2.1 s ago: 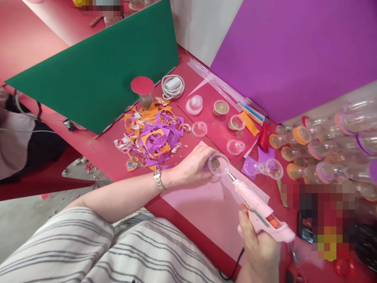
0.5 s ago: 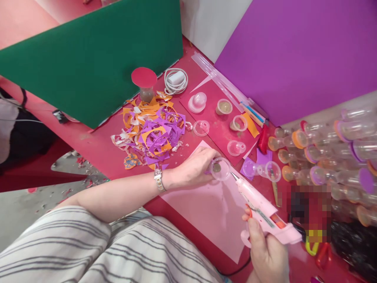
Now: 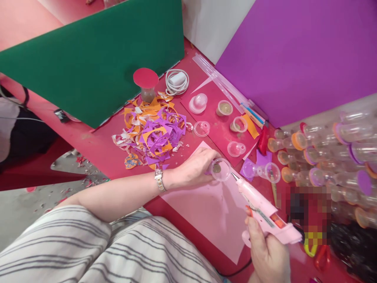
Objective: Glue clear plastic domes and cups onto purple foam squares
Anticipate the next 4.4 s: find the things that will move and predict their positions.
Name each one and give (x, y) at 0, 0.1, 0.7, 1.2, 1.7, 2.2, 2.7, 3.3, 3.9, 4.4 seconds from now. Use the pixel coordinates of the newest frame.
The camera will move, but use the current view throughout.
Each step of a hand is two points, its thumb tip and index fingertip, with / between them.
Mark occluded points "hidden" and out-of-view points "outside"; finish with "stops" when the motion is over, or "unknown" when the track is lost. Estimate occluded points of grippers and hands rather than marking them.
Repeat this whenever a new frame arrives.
pink hot glue gun: (263, 213) (263, 213) (263, 210) (263, 210) (264, 211) (264, 210) (272, 221) (266, 221) (267, 216) (266, 215)
right hand: (243, 220)/(242, 216) (243, 221)/(243, 216) (244, 219)/(239, 216) (245, 221)/(240, 216) (243, 221)/(240, 217) (245, 219)/(240, 216) (250, 226)/(248, 222) (247, 227)/(244, 223) (248, 221)/(246, 221) (248, 221)/(246, 222)

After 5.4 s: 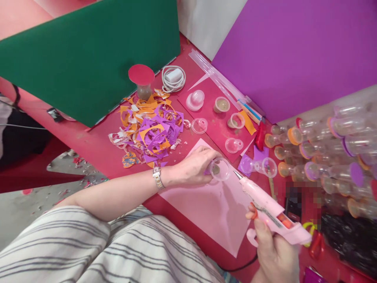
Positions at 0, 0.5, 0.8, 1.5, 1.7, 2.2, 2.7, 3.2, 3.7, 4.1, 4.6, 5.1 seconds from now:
pink hot glue gun: (270, 212) (269, 213) (270, 212) (276, 214) (277, 212) (271, 205) (269, 202) (269, 201) (269, 207) (267, 200) (268, 203) (274, 209)
right hand: (251, 218)/(250, 214) (252, 224)/(250, 215) (243, 216)/(247, 216) (253, 215)/(254, 217) (255, 214)/(257, 218) (254, 209)/(252, 209) (252, 205)/(251, 207) (254, 205)/(252, 207) (253, 210)/(253, 211) (251, 204)/(250, 204) (251, 207)/(251, 210) (255, 215)/(252, 213)

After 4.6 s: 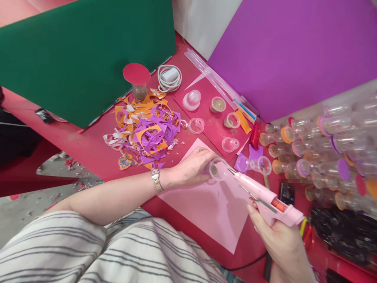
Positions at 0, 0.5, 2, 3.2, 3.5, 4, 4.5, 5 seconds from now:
pink hot glue gun: (264, 200) (270, 206) (266, 207) (266, 205) (266, 202) (265, 205) (272, 209) (269, 211)
left hand: (211, 176)/(220, 166) (215, 179)/(216, 167) (211, 177)/(217, 168) (211, 176)/(218, 165) (211, 179)/(221, 167) (209, 178)/(220, 168) (212, 180)/(217, 169) (216, 184)/(216, 167)
right hand: (248, 205)/(248, 208) (252, 213)/(249, 210) (252, 213)/(249, 212) (251, 213)/(249, 214) (249, 210)/(248, 209) (250, 213)/(249, 215) (252, 217)/(250, 214) (252, 217)/(250, 214)

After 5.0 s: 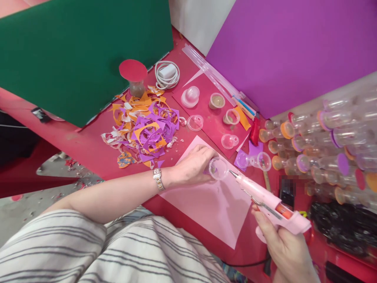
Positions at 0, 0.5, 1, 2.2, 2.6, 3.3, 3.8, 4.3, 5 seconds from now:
pink hot glue gun: (269, 206) (267, 203) (267, 201) (265, 198) (272, 199) (269, 209) (266, 213) (267, 209) (266, 204)
right hand: (252, 213)/(250, 209) (255, 208)/(250, 209) (250, 208)/(250, 208) (250, 205)/(250, 203) (254, 204)/(254, 206) (253, 215)/(250, 213) (253, 219)/(251, 214) (252, 213)/(251, 215) (251, 207)/(251, 211)

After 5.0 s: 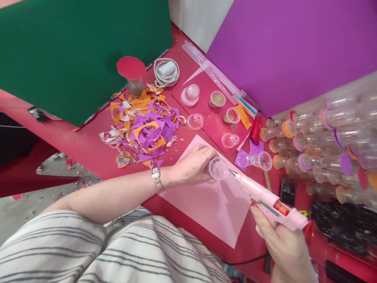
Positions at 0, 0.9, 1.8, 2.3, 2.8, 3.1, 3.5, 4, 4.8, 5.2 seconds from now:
right hand: (251, 207)/(251, 211) (250, 205)/(248, 203) (252, 215)/(250, 215) (253, 213)/(250, 214) (251, 208)/(250, 208) (251, 208)/(250, 209) (251, 208)/(249, 207) (254, 212)/(251, 209) (255, 217)/(252, 214) (256, 212)/(252, 212)

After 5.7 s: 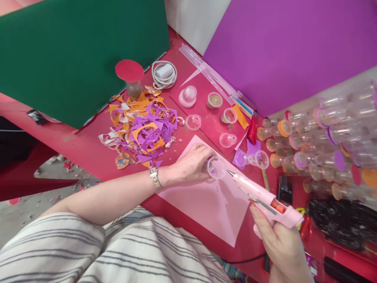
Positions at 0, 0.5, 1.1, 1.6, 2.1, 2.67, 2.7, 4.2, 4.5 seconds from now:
right hand: (252, 207)/(251, 211) (250, 206)/(247, 207) (252, 210)/(249, 210) (249, 206)/(248, 207) (252, 209)/(249, 209) (250, 213)/(249, 211) (251, 213)/(249, 211) (249, 204)/(249, 207) (248, 202)/(247, 203)

